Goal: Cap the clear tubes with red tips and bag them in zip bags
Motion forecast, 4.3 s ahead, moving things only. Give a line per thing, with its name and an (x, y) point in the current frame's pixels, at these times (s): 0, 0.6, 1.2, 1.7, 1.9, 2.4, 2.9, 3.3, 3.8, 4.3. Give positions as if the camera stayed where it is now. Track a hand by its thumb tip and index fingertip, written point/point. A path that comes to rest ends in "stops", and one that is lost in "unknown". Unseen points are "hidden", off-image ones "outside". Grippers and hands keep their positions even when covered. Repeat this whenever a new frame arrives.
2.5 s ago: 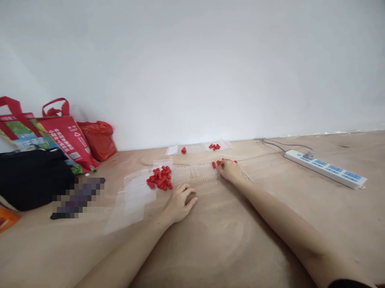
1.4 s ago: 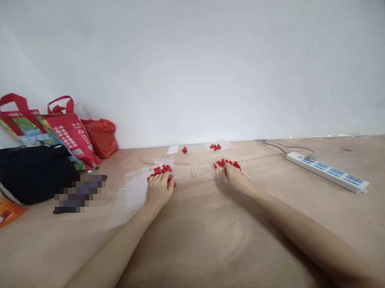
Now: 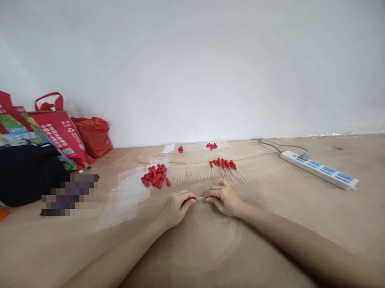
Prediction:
red rubber tip: (192, 198) (194, 206) (215, 163) hidden hidden hidden hidden hidden hidden hidden
red rubber tip: (168, 182) (168, 182) (168, 182) (168, 182) (168, 182) (168, 180) (189, 196) (189, 192) (188, 194) (190, 204)
clear tube: hidden hidden hidden hidden hidden hidden (209, 182) (201, 193) (200, 197) (201, 201)
left hand: (194, 199)/(197, 202) (198, 206)/(199, 210) (191, 197)/(193, 187) (190, 198)/(191, 195) (177, 184)/(175, 185) (169, 182)/(168, 181) (190, 197)/(193, 198) (191, 194)/(192, 195) (192, 195)/(195, 198) (195, 203)/(197, 206)
right hand: (208, 198)/(206, 202) (207, 203)/(209, 209) (218, 169)/(216, 169) (215, 166)/(214, 167) (211, 167)/(211, 167) (210, 169)/(211, 168) (214, 185)/(212, 187) (207, 196)/(203, 196) (205, 202)/(201, 201) (208, 201)/(203, 204)

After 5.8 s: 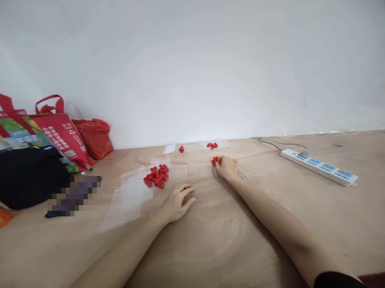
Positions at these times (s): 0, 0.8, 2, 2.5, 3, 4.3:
red rubber tip: hidden hidden (193, 192) (193, 193) (194, 203) (227, 161)
clear tube: hidden hidden (203, 192) (204, 195) (205, 200) hidden
left hand: (194, 199)/(196, 192) (158, 181)/(157, 181) (194, 193)/(197, 195) (196, 195)/(198, 197) (199, 202)/(201, 206) (195, 198)/(197, 195)
right hand: (218, 162)/(219, 163) (209, 168)/(211, 169) (207, 195)/(206, 197) (208, 197)/(207, 200) (209, 200)/(209, 204) (226, 164)/(226, 163)

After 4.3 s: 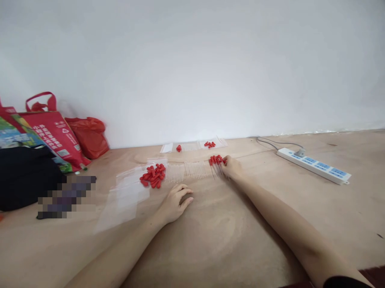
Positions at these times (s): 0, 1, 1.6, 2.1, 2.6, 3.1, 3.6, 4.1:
red rubber tip: hidden hidden (186, 191) (187, 200) (191, 193) (192, 198) (192, 204) (197, 181)
clear tube: hidden hidden (211, 182) (207, 184) (203, 193) (201, 198) (202, 201) (208, 184)
left hand: (191, 198)/(194, 195) (156, 176)/(153, 175) (181, 194)/(188, 190) (183, 198)/(192, 200) (192, 196)/(195, 196) (193, 198)/(195, 201) (196, 204)/(197, 208) (191, 199)/(192, 184)
right hand: (223, 163)/(223, 162) (206, 166)/(207, 169) (216, 186)/(214, 186) (214, 189)/(210, 188) (209, 198)/(206, 197) (207, 200)/(204, 202) (207, 201)/(205, 205) (209, 184)/(209, 187)

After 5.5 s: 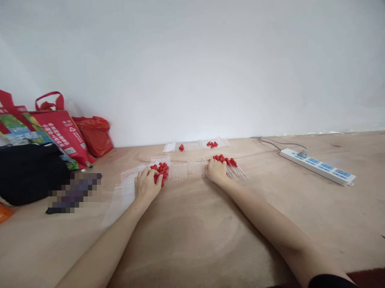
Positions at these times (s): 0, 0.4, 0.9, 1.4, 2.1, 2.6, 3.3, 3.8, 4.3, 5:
red rubber tip: hidden (191, 194) (193, 190) (194, 195) (196, 205) (204, 168) (212, 162) hidden hidden hidden
clear tube: hidden (211, 183) (205, 191) (204, 196) (206, 202) (213, 175) hidden hidden hidden hidden
left hand: (161, 175)/(159, 176) (189, 195)/(192, 195) (194, 192)/(195, 194) (196, 197)/(199, 199) (201, 205)/(201, 208) (192, 194)/(193, 183) (192, 195)/(194, 192) (165, 174)/(161, 175) (165, 176)/(164, 175) (193, 202)/(199, 197)
right hand: (209, 165)/(211, 165) (220, 187)/(211, 184) (212, 194)/(209, 195) (211, 196)/(208, 199) (208, 202)/(211, 207) (214, 177)/(214, 181) (213, 166)/(215, 165) (203, 167)/(206, 167) (203, 165)/(206, 167) (219, 189)/(213, 188)

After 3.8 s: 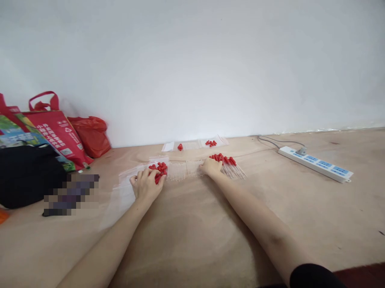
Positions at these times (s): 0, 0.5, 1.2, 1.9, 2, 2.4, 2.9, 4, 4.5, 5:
red rubber tip: hidden hidden (196, 198) (195, 192) (195, 192) (197, 198) (196, 202) (213, 159) hidden hidden
clear tube: hidden hidden (211, 183) (206, 192) (206, 192) (206, 197) (206, 199) hidden hidden hidden
red rubber tip: hidden hidden (167, 180) (167, 180) (167, 180) (167, 180) (167, 180) (167, 182) (173, 183) (178, 184)
left hand: (164, 174)/(160, 175) (164, 176)/(163, 175) (193, 202)/(198, 196) (197, 194)/(197, 195) (197, 194)/(197, 196) (199, 198)/(201, 201) (200, 201)/(201, 203) (173, 183)/(172, 180) (170, 182)/(170, 183) (175, 187)/(181, 182)
right hand: (202, 166)/(205, 166) (202, 164)/(205, 167) (218, 188)/(212, 187) (214, 194)/(209, 194) (214, 195)/(208, 194) (213, 196)/(207, 197) (211, 199)/(212, 202) (216, 166)/(215, 162) (205, 165)/(206, 165) (199, 168)/(200, 165)

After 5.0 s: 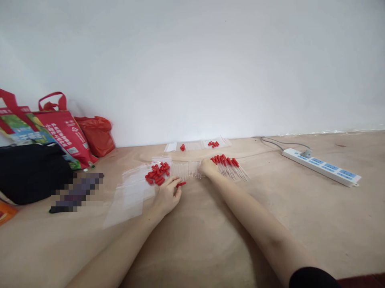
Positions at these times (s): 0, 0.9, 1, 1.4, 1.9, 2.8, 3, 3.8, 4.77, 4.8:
red rubber tip: (181, 184) (194, 191) (194, 191) (198, 199) (198, 204) (208, 162) (208, 164) hidden (207, 164) (207, 164)
clear tube: hidden (205, 191) (204, 191) (206, 197) (207, 202) hidden hidden hidden (212, 174) (212, 174)
left hand: (178, 187)/(183, 182) (196, 193)/(197, 193) (196, 193)/(198, 192) (199, 200)/(201, 202) (202, 205)/(203, 206) (187, 190)/(188, 186) (187, 190)/(188, 187) (163, 179)/(161, 181) (194, 192)/(196, 194) (194, 192)/(196, 194)
right hand: (201, 168)/(202, 165) (210, 195)/(206, 194) (210, 196)/(205, 194) (211, 196)/(206, 198) (208, 201)/(210, 206) (211, 165)/(213, 167) (209, 167)/(212, 169) (201, 168)/(203, 167) (212, 191)/(207, 191) (211, 191)/(206, 191)

